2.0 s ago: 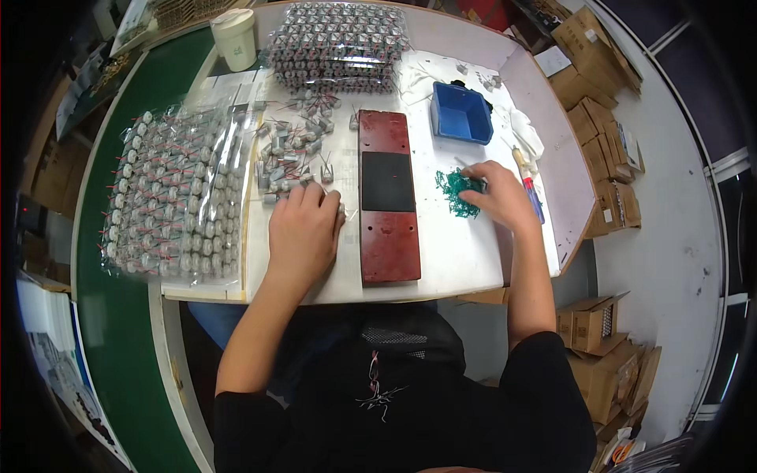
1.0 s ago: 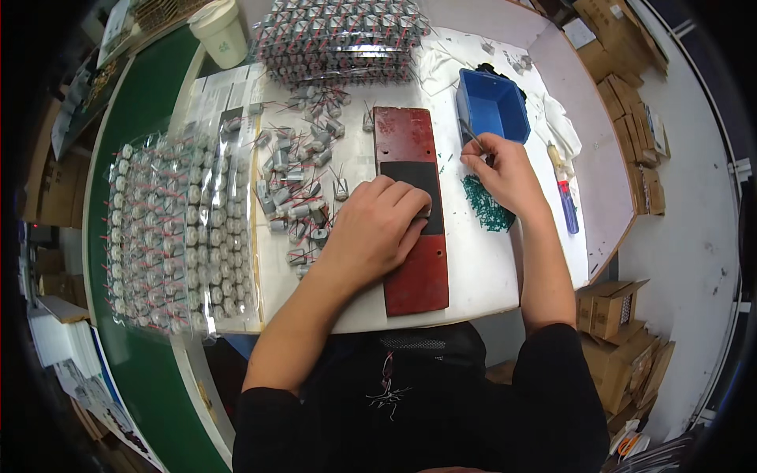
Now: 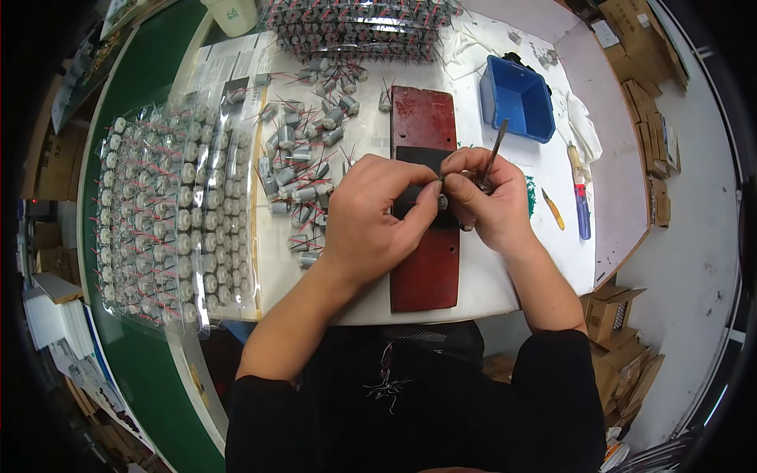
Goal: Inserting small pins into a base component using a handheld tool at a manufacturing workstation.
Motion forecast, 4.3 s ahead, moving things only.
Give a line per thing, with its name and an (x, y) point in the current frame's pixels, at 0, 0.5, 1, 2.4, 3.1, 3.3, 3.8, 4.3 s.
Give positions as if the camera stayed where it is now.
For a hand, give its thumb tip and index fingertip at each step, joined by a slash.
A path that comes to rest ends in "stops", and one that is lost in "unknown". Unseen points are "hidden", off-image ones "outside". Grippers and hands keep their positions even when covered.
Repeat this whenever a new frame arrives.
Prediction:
dark-handled flat screwdriver: (487, 169) (491, 167) (478, 172) (479, 176) (477, 195) (488, 184) (487, 177) (473, 196)
left hand: (434, 192)/(429, 182) (429, 203)/(425, 194) (431, 201)/(428, 193) (445, 209)/(444, 191) stops
right hand: (446, 174)/(444, 170) (455, 181)/(455, 176) (448, 197)/(451, 193) (453, 200)/(465, 194) (469, 199)/(484, 203) (457, 200)/(465, 196) (464, 194)/(472, 197) (469, 201)/(493, 202)

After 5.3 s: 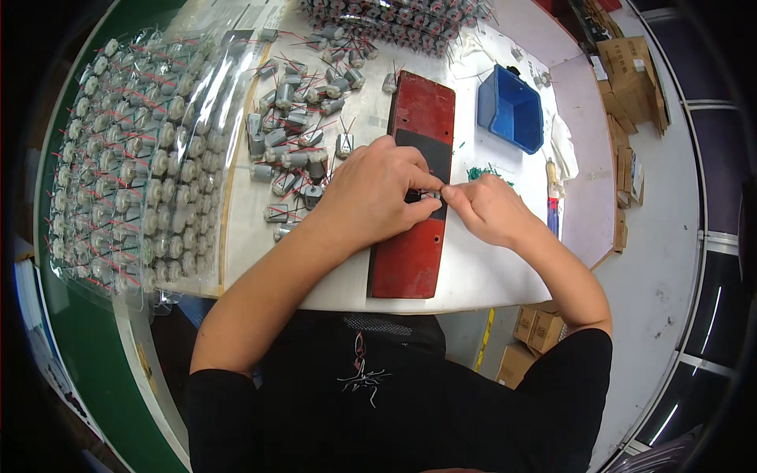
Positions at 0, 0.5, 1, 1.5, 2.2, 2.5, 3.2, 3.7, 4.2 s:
dark-handled flat screwdriver: hidden hidden (474, 163) (467, 169) (473, 141) (455, 141) (524, 142) (479, 166) (483, 165)
small silver motor with wires: (429, 195) (430, 196) (430, 193) (447, 162) (423, 93) stops
small silver motor with wires: hidden hidden hidden hidden (416, 168) (419, 181) (416, 190) (430, 192) (431, 192)
left hand: (429, 202)/(433, 189) (430, 202)/(436, 185) (424, 196)/(438, 169) (352, 152)/(349, 140) (406, 173)/(428, 140) (411, 191)/(442, 155) (426, 200)/(423, 174) (429, 181)/(424, 172) (429, 187)/(429, 161)
right hand: (441, 189)/(462, 214) (444, 193)/(467, 210) (460, 176)/(470, 182) (436, 175)/(443, 151) (459, 153)/(463, 139) (455, 154)/(458, 148) (490, 139)/(489, 135) (446, 175)/(440, 168) (449, 170)/(445, 159)

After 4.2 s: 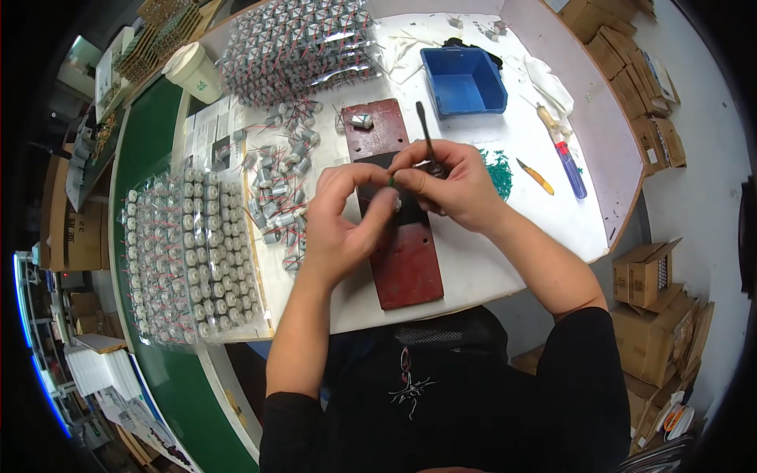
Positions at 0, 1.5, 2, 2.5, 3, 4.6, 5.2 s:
dark-handled flat screwdriver: (431, 155) (434, 161) (425, 184) (435, 180) (438, 167) (430, 189) hidden
left hand: (391, 199)/(380, 177) (403, 207)/(399, 189) (405, 206)/(404, 189) (405, 207)/(406, 188) (408, 207)/(405, 175) (409, 205)/(406, 185) (411, 205)/(408, 187)
right hand: (397, 176)/(394, 168) (413, 191)/(422, 189) (417, 187)/(454, 187) (429, 189)/(451, 189) (407, 189)/(413, 184) (427, 188)/(452, 190) (424, 183)/(456, 190)

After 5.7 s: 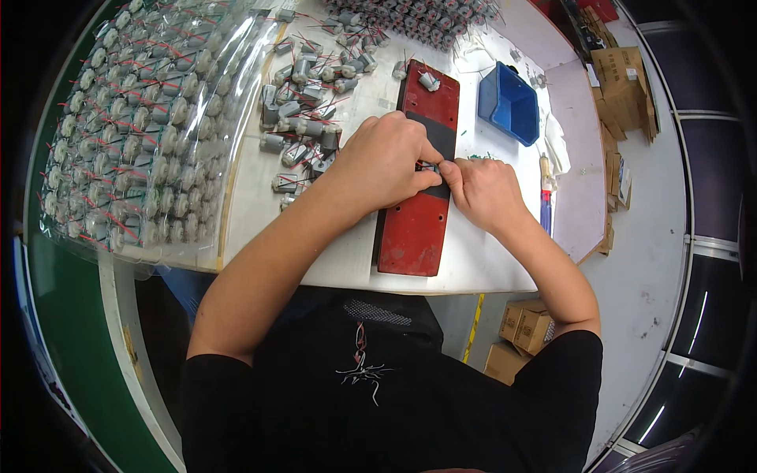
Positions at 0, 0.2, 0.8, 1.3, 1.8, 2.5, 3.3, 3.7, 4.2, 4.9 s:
dark-handled flat screwdriver: hidden hidden hidden (453, 173) (440, 89) (452, 126) (443, 159) (460, 150) (479, 129) (493, 159)
small silver motor with wires: (427, 168) (427, 166) (427, 168) (429, 168) (427, 86) stops
small silver motor with wires: hidden hidden hidden hidden hidden hidden (402, 151) (402, 152) (426, 168) (435, 170)
left hand: (430, 178)/(434, 160) (431, 178)/(433, 160) (434, 178)/(431, 161) (394, 156)/(422, 123) (350, 142)/(356, 135) (385, 126)/(398, 118) (394, 130)/(398, 124) (392, 141)/(391, 126) (423, 171)/(422, 152) (446, 153)/(437, 146)
right hand: (438, 165)/(463, 186) (438, 165)/(461, 187) (440, 169)/(460, 190) (433, 175)/(440, 158) (429, 91)/(439, 78) (445, 136)/(447, 121) (448, 173)/(439, 157) (457, 169)/(455, 160) (465, 147)/(468, 135) (451, 165)/(459, 145)

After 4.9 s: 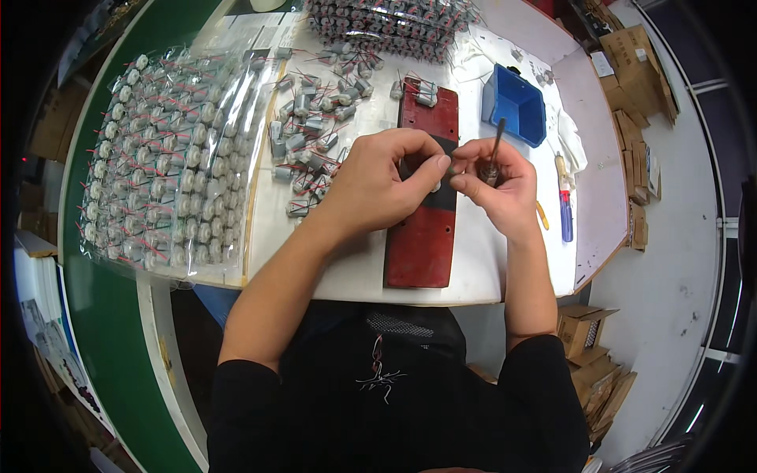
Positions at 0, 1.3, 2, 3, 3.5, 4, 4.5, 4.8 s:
dark-handled flat screwdriver: (492, 166) (464, 163) (465, 163) (447, 176) hidden hidden hidden hidden
left hand: (442, 166)/(435, 161) (424, 174)/(417, 170) (426, 174)/(420, 170) (439, 193)/(436, 174) stops
right hand: (451, 177)/(457, 157) (436, 177)/(440, 175) (436, 177)/(439, 171) (452, 174)/(472, 193) (443, 173)/(469, 193) (447, 178)/(467, 197) (450, 174)/(474, 196) (449, 175)/(479, 197)

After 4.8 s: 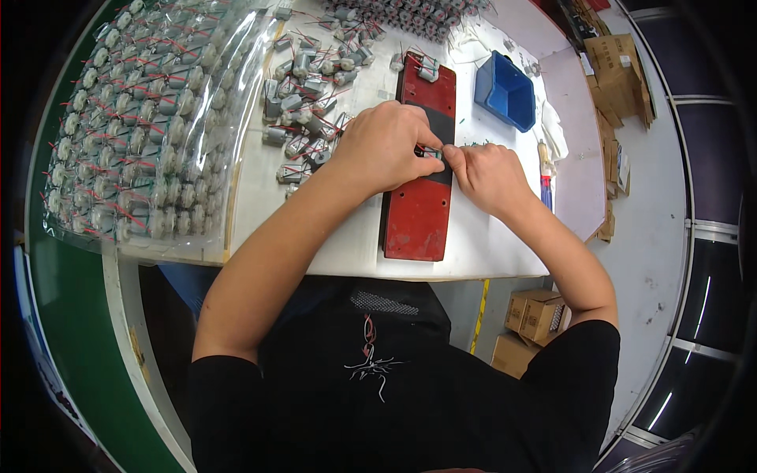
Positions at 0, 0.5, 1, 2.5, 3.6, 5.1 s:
dark-handled flat screwdriver: hidden (487, 131) (519, 115) (489, 114) (506, 128) (493, 134)
small silver motor with wires: (431, 154) (429, 157) (469, 180) (426, 82) stops
left hand: (432, 163)/(429, 145) (425, 168)/(428, 147) (453, 191)/(469, 165) (440, 135)/(431, 95) (430, 151)/(430, 134) (435, 133)/(427, 124)
right hand: (442, 150)/(467, 174) (481, 128)/(478, 169) (528, 100)/(488, 124) (466, 110)/(464, 107) (478, 108)/(470, 104) (460, 124)/(454, 119)

